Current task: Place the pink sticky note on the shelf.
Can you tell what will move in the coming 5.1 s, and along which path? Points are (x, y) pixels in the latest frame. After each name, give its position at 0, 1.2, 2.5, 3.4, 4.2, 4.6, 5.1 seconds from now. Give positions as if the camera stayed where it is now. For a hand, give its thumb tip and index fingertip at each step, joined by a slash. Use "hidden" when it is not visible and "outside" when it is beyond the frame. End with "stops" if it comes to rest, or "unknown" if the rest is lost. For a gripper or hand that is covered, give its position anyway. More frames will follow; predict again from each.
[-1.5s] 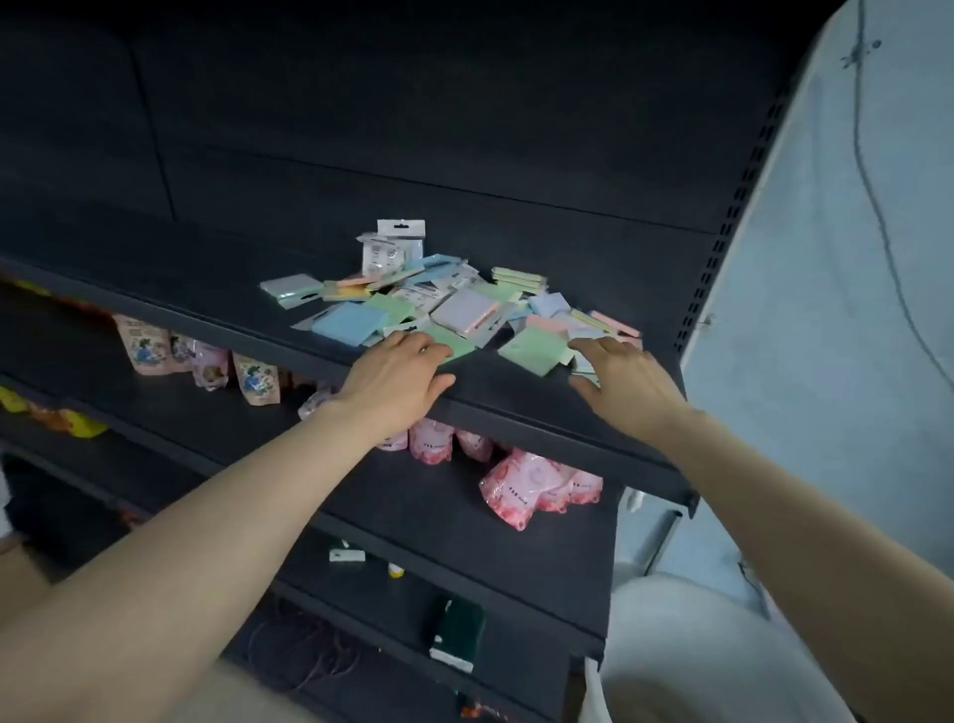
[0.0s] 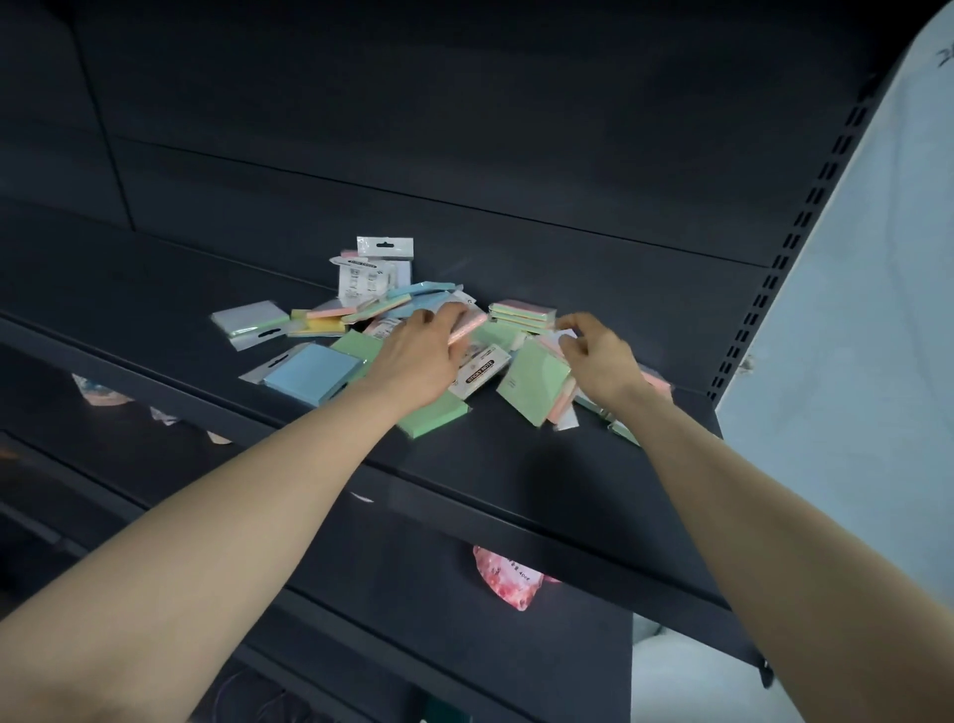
pink sticky note pack with white header: (468, 323) outside outside (28, 178) (53, 183) (56, 186) (64, 194)
pink sticky note pack: (563, 397) outside outside outside outside outside outside
left hand: (467, 335)/(461, 308) outside outside (7, 173)/(13, 165) (37, 178)/(43, 170) (40, 180)/(46, 174) (49, 191)/(58, 184)
right hand: (566, 336)/(560, 326) (151, 296)/(149, 272) outside (80, 174)/(97, 167) (137, 207)/(145, 199) (134, 207)/(142, 185) (60, 158)/(75, 154)

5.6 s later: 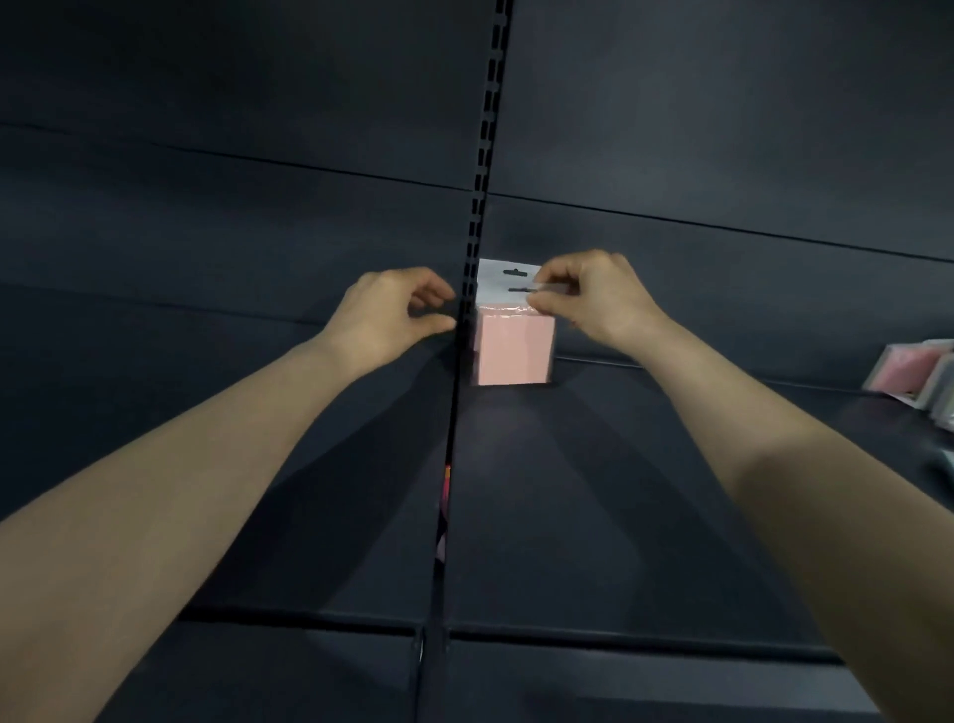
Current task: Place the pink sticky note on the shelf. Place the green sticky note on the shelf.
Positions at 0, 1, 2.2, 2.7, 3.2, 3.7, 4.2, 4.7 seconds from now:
pink sticky note pack with white header: (514, 338) (506, 323) hidden hidden hidden hidden (527, 306) (527, 306)
left hand: (453, 324)/(450, 299) (443, 344)/(450, 310) outside outside outside outside outside outside
right hand: (534, 296)/(536, 296) (544, 289)/(534, 265) outside outside outside outside outside outside

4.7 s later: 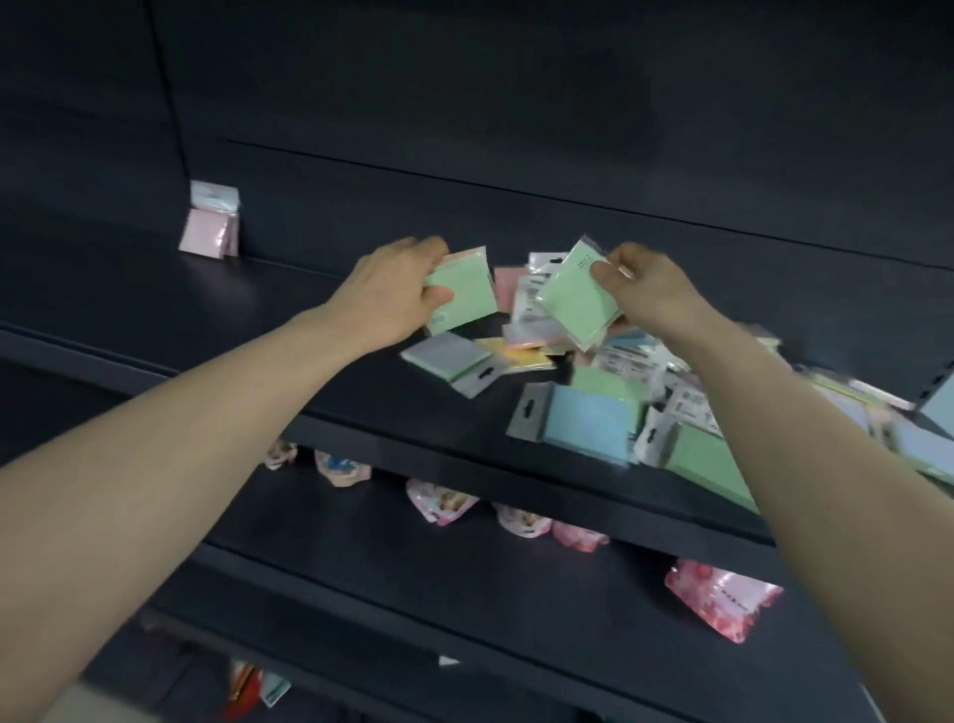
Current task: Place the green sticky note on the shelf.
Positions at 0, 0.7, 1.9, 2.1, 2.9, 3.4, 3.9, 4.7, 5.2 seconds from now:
green sticky note pack with white header: (461, 289) (210, 245) (161, 213) (168, 215) (190, 221) (221, 244) (231, 235) (255, 242) (249, 233)
green sticky note pack: (581, 294) (327, 239) (245, 235) (248, 235) (264, 236) stops
left hand: (445, 290)/(437, 270) (193, 244)/(187, 221) (134, 199)/(143, 189) (143, 200)/(150, 190) (169, 209)/(174, 196) (196, 228)/(197, 209) (197, 229)/(213, 200) (184, 229)/(196, 190) (184, 227)/(195, 190)
right hand: (596, 263)/(601, 276) (329, 224)/(332, 222) (253, 223)/(247, 218) (255, 223)/(253, 218) (196, 177)/(209, 218) (215, 215)/(219, 237) (221, 204)/(226, 197) (248, 221)/(243, 203) (252, 219)/(249, 183)

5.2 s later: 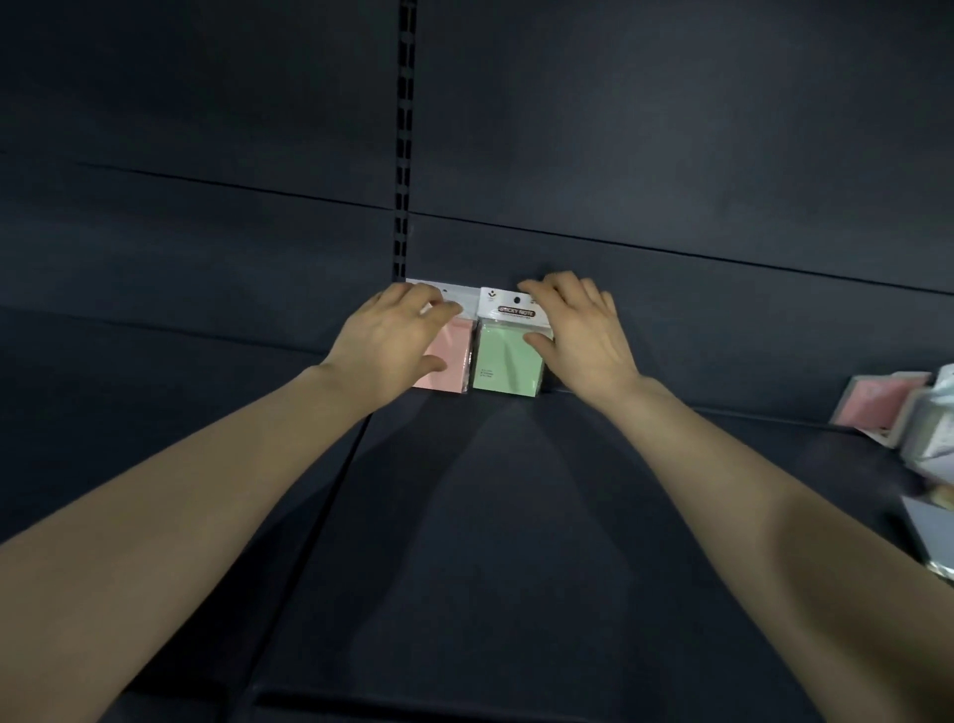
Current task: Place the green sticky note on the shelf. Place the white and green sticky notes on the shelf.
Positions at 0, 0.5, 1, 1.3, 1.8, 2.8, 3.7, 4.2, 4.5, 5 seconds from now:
green sticky note pack with white header: (508, 352) (509, 390) stops
left hand: (439, 361)/(450, 302) (429, 386)/(456, 321) (426, 386)/(455, 323) (458, 381)/(476, 325) (759, 486)/(755, 431) outside outside outside outside outside
right hand: (534, 338)/(528, 286) (594, 388)/(595, 340) (574, 386)/(572, 341) (600, 390)/(603, 344) (857, 497)/(867, 438) outside outside outside outside outside

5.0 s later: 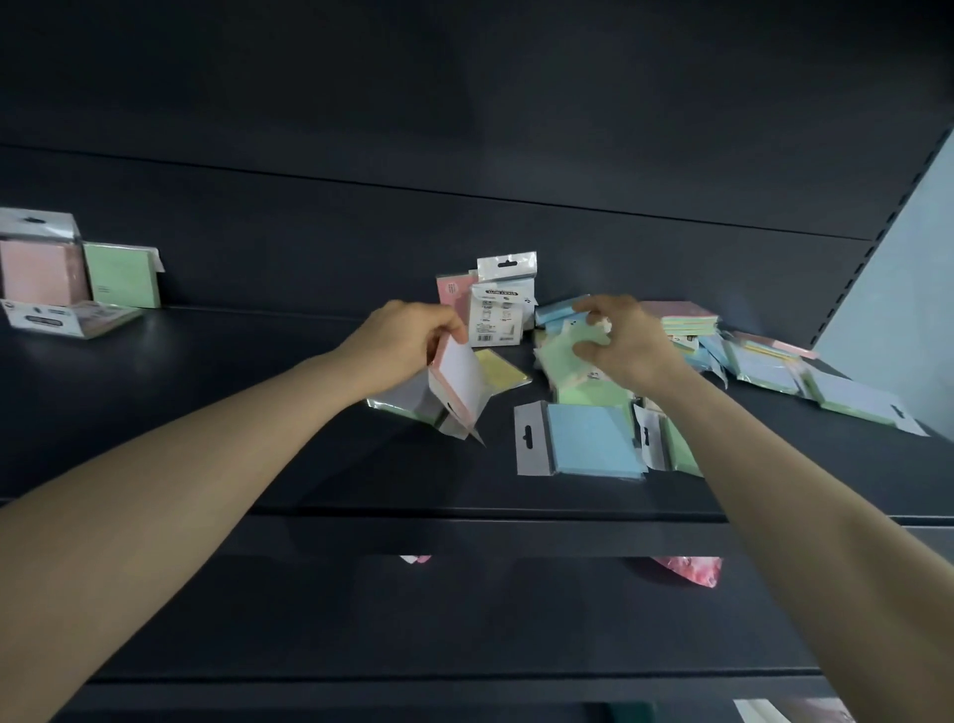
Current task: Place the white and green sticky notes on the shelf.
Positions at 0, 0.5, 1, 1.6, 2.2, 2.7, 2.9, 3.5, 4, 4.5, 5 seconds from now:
green sticky note pack with white header: (72, 318) (72, 318) (72, 318) (72, 318) (72, 318) (72, 318) (72, 318) (72, 318) (73, 283) (118, 279) (134, 280)
pink and white sticky note pack: (459, 382) (441, 358) (420, 374) (229, 321) outside outside outside outside outside stops
green sticky note pack with folded header: (571, 355) (571, 344) (563, 332) (396, 281) (159, 268) (104, 258) (91, 270) (74, 270) (33, 238) hidden hidden
left hand: (429, 329)/(464, 340) (422, 346)/(454, 306) (401, 350)/(420, 318) (189, 332)/(189, 264) outside outside outside outside outside outside outside
right hand: (577, 344)/(576, 318) (597, 341)/(566, 287) (573, 318)/(587, 303) (414, 276)/(422, 254) (177, 256)/(167, 219) (125, 250)/(99, 226) (119, 260)/(95, 239) (82, 247)/(89, 232) (59, 274)/(62, 269) (107, 241)/(128, 244) (123, 235)/(137, 243)

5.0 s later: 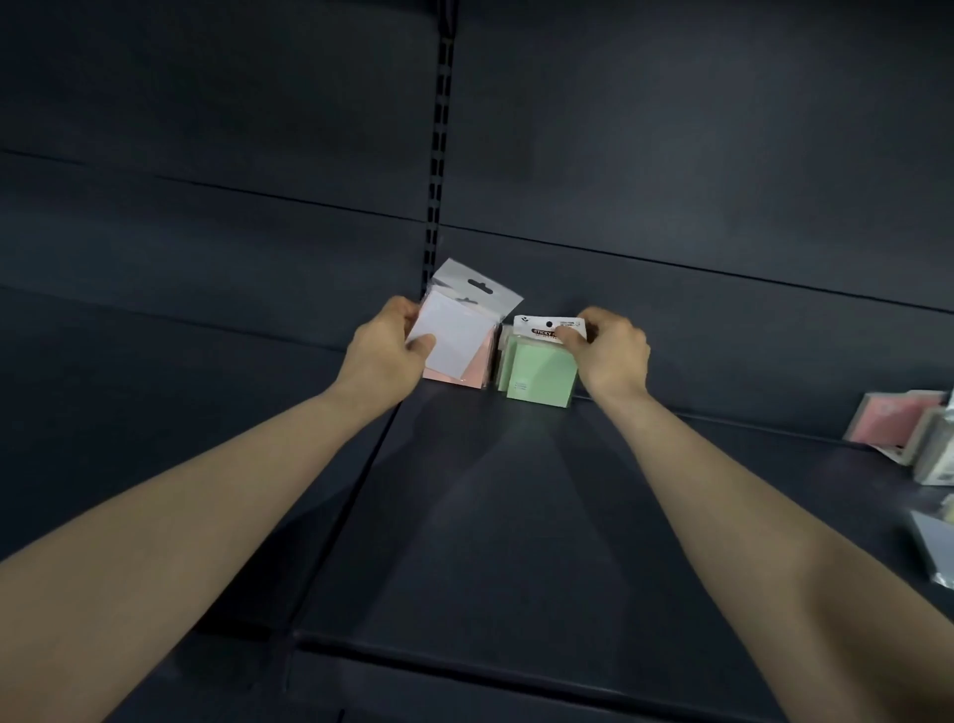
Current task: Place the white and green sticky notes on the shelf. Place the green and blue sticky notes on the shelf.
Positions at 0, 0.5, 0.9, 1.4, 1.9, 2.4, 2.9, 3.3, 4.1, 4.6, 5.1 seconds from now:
green sticky note pack with white header: (543, 367) (533, 362) (531, 366) (529, 366) (517, 379) stops
pink and white sticky note pack: (456, 326) (453, 328) (455, 329) (456, 330) (494, 334) (482, 355) (455, 351) (456, 352) (457, 339) stops
left hand: (425, 331)/(419, 312) (423, 332)/(416, 312) (424, 333)/(418, 315) (426, 339)/(423, 325) (451, 354)/(472, 343) (388, 345)/(384, 299) (404, 371)/(416, 347) (405, 374)/(422, 351) (402, 346)/(412, 325) (629, 371)/(640, 331) outside
right hand: (565, 327)/(575, 335) (546, 347)/(569, 343) (551, 340)/(583, 322) (563, 329)/(567, 321) (493, 341)/(499, 346) (487, 340)/(487, 325) (472, 340)/(463, 302) (470, 361)/(468, 324) (502, 369)/(511, 317) (769, 444)/(797, 378) outside

